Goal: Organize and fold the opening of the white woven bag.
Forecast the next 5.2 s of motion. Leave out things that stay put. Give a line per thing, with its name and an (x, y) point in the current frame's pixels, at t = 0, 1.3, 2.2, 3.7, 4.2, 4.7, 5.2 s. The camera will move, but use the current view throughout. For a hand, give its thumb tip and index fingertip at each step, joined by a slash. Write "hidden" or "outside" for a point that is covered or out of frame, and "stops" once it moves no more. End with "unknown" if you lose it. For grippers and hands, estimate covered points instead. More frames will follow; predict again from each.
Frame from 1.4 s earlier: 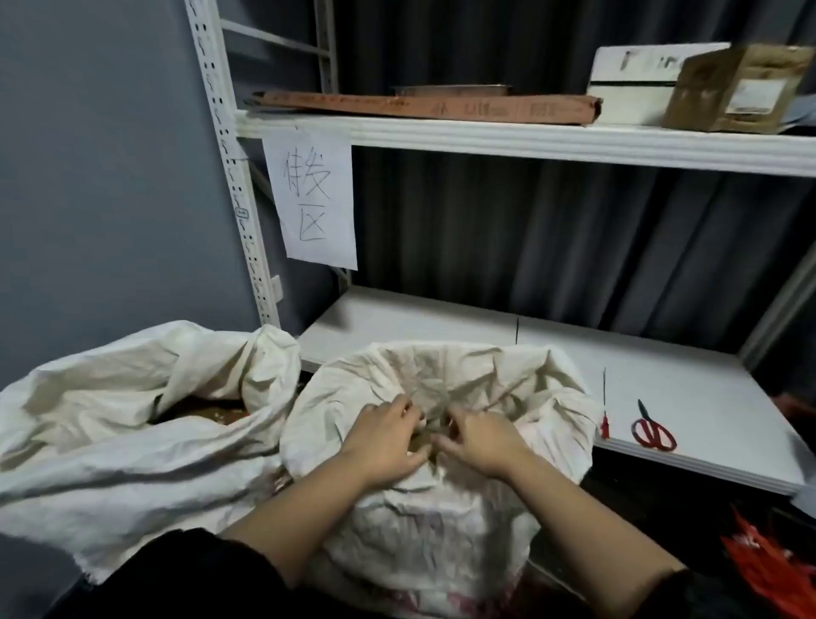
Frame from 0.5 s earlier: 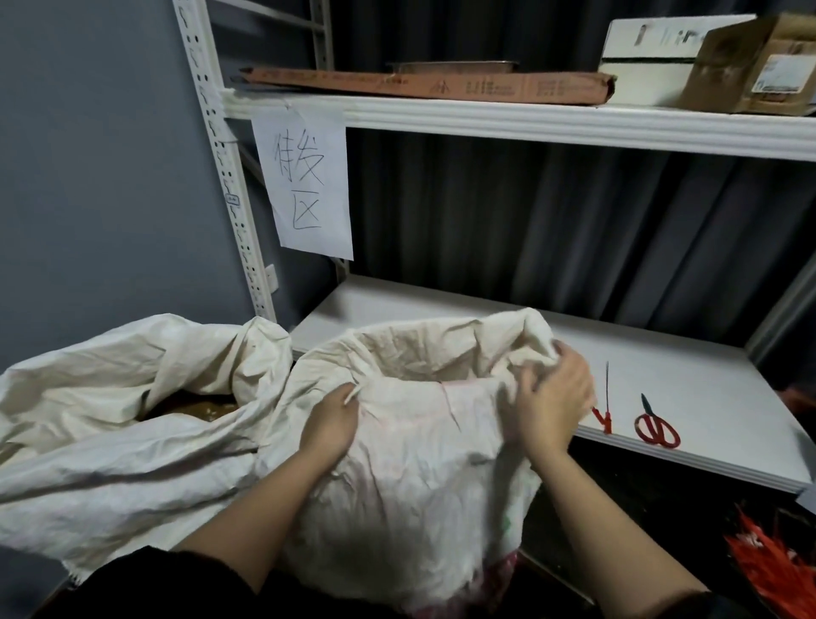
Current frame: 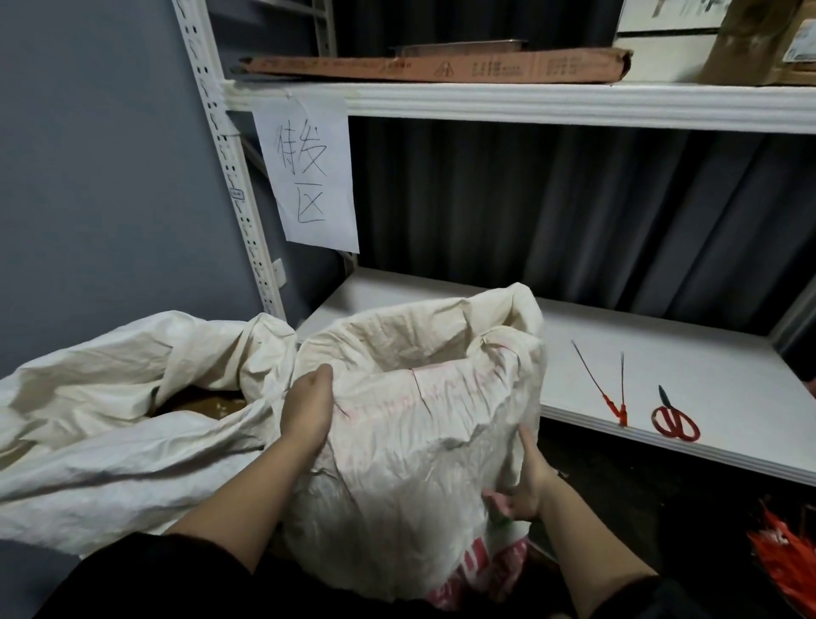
white woven bag with red and green print: (418, 449) (421, 446) (421, 422) (430, 405) (453, 388) (462, 400) (469, 397)
left hand: (323, 365)/(329, 393) (451, 323)/(452, 333) (452, 344)/(454, 343) (392, 285)/(388, 299) (361, 144)/(347, 152) (386, 290)/(364, 276) (340, 216)/(336, 234)
right hand: (513, 416)/(501, 467) (454, 267)/(451, 302) (503, 254)/(476, 220) (603, 178)/(600, 201) (529, 235)/(567, 187) (483, 183)/(460, 177) (374, 286)/(389, 280)

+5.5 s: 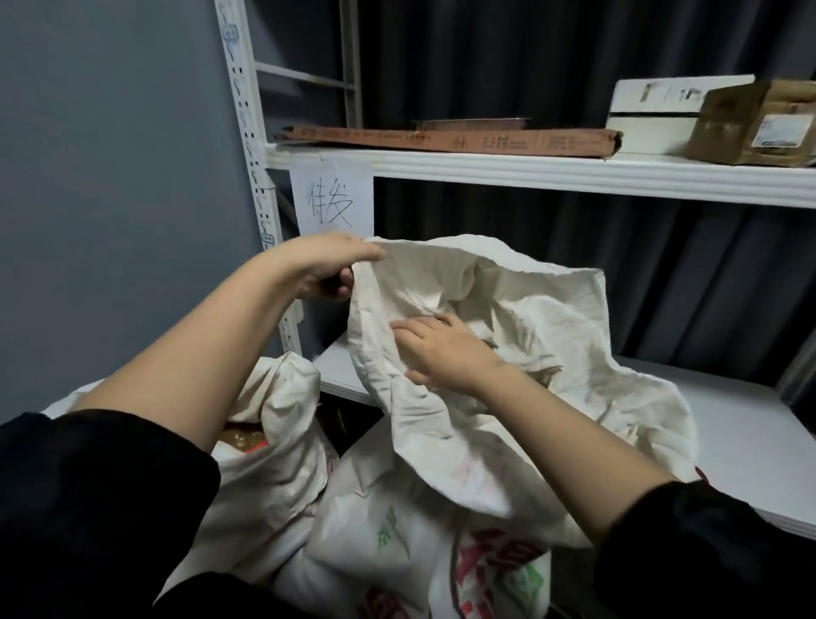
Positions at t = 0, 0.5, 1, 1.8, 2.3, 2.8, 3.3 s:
white woven bag with red and green print: (472, 434) (462, 429) (470, 410) (486, 396) (467, 391) (457, 401) (457, 413)
left hand: (381, 254)/(377, 262) (358, 209)/(367, 209) (416, 306)/(409, 276) (446, 348)/(448, 311) (374, 307)/(386, 306) (420, 311)/(404, 281) (431, 363)/(436, 359)
right hand: (406, 368)/(392, 334) (421, 345)/(422, 322) (455, 288)/(439, 283) (514, 206)/(494, 207) (542, 178)/(553, 173) (489, 221)/(500, 237) (502, 194)/(511, 205)

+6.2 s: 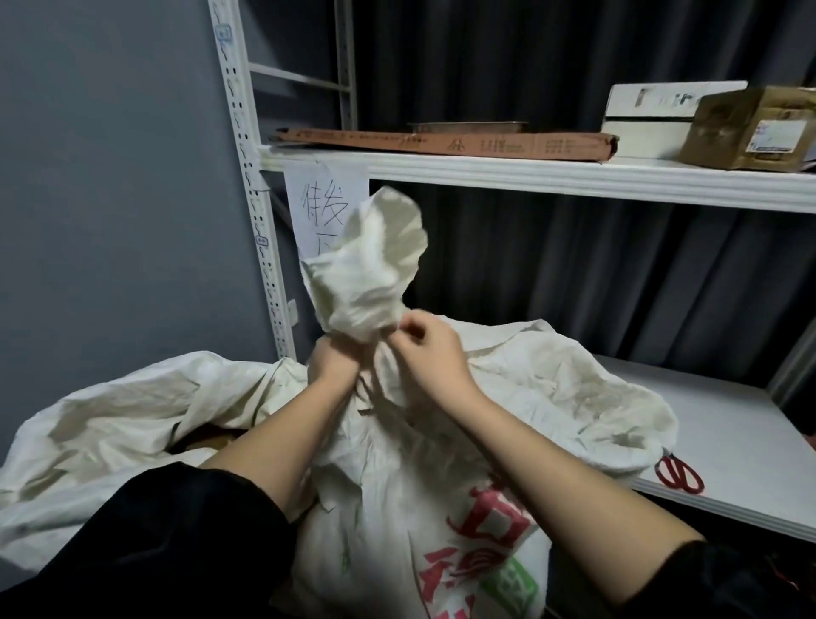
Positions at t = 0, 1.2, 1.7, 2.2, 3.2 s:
white woven bag with red and green print: (433, 440) (409, 405) (404, 411) (403, 410) (414, 416)
left hand: (353, 332)/(349, 348) (328, 379)/(341, 363) (332, 370)/(340, 363) (347, 359)/(348, 361) (374, 359)/(367, 354)
right hand: (387, 334)/(391, 343) (454, 267)/(452, 257) (472, 284)/(450, 296) (489, 265)/(496, 290) (453, 342)/(469, 274)

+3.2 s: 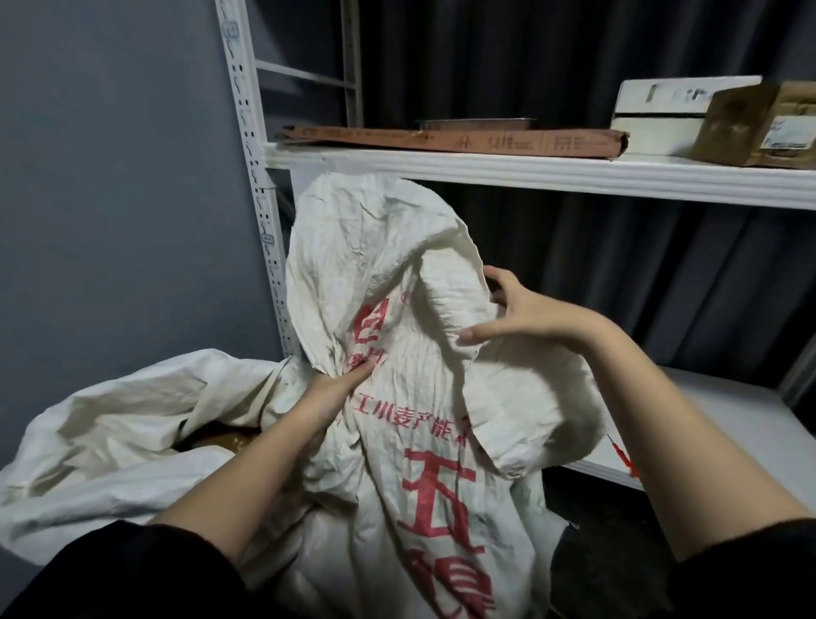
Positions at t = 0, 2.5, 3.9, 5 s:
left hand: (381, 357)/(374, 352) (402, 379)/(395, 387) (421, 398)/(405, 405) (422, 411)/(424, 418)
right hand: (461, 341)/(477, 272) (562, 198)/(575, 200) (392, 209)/(402, 182) (430, 144)/(463, 185)

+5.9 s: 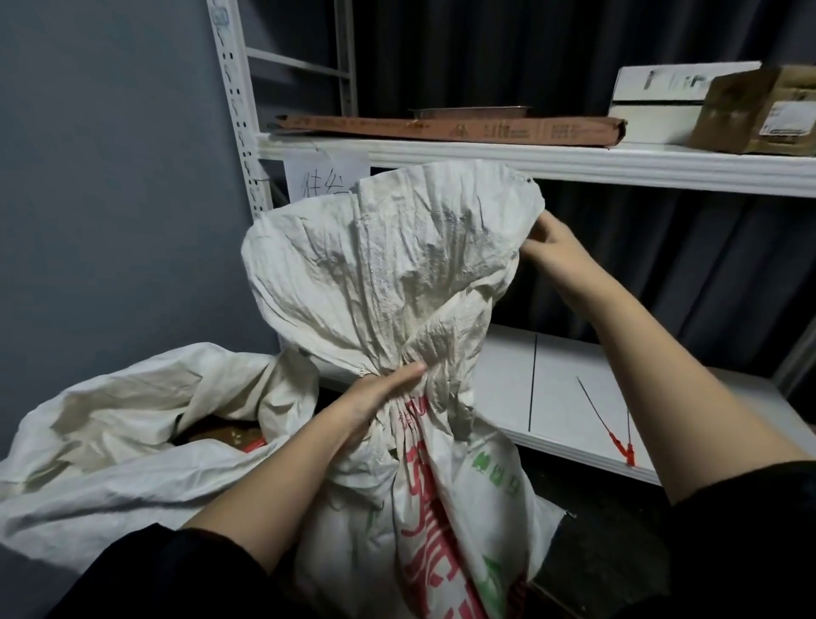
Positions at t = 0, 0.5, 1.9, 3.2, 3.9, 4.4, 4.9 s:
white woven bag with red and green print: (418, 406) (422, 408) (410, 415) (462, 386) (459, 387) (439, 395) (436, 418)
left hand: (439, 368)/(430, 382) (436, 391)/(432, 394) (420, 388)/(416, 391) (462, 382)/(451, 354) (479, 378)/(456, 337) (430, 354)/(435, 335) (448, 401)/(450, 389)
right hand: (508, 251)/(496, 221) (471, 111)/(470, 122) (467, 272)/(463, 279) (454, 340)/(446, 338) (443, 320)/(438, 318) (449, 355)/(458, 356) (441, 353)/(406, 330)

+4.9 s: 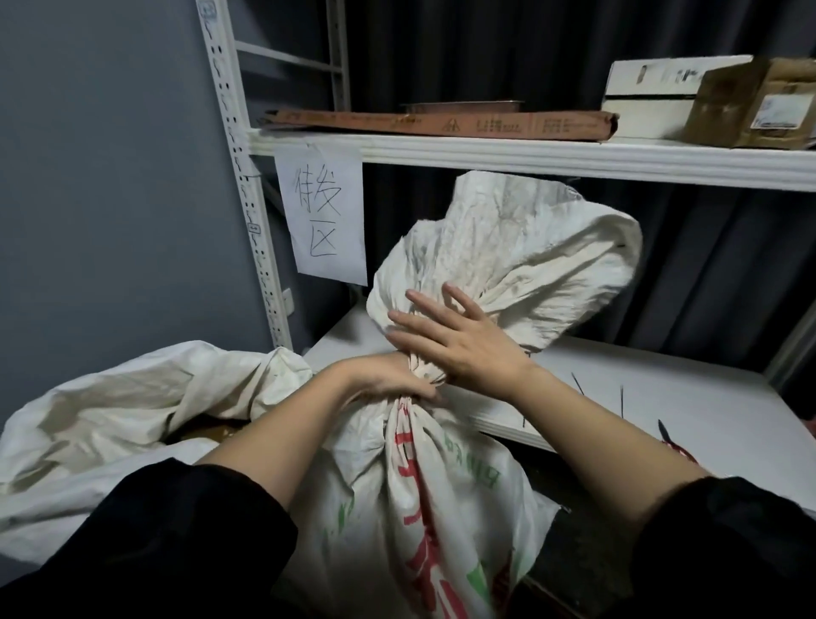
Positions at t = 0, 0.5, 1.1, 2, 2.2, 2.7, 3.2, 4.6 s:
white woven bag with red and green print: (427, 415) (438, 460) (425, 450) (424, 482) (425, 483) (435, 471) (423, 448) (434, 477)
left hand: (440, 397)/(442, 386) (426, 383)/(426, 338) (417, 368)/(399, 374) (417, 409)/(405, 368) (434, 412)/(415, 390) (441, 405)/(423, 395) (415, 376)/(424, 377) (414, 392)/(395, 377)
right hand: (433, 349)/(397, 326) (451, 403)/(447, 387) (420, 369)/(422, 348) (456, 401)/(453, 393) (466, 404)/(452, 400) (468, 340)/(473, 342) (422, 414)/(420, 351) (448, 380)/(452, 367)

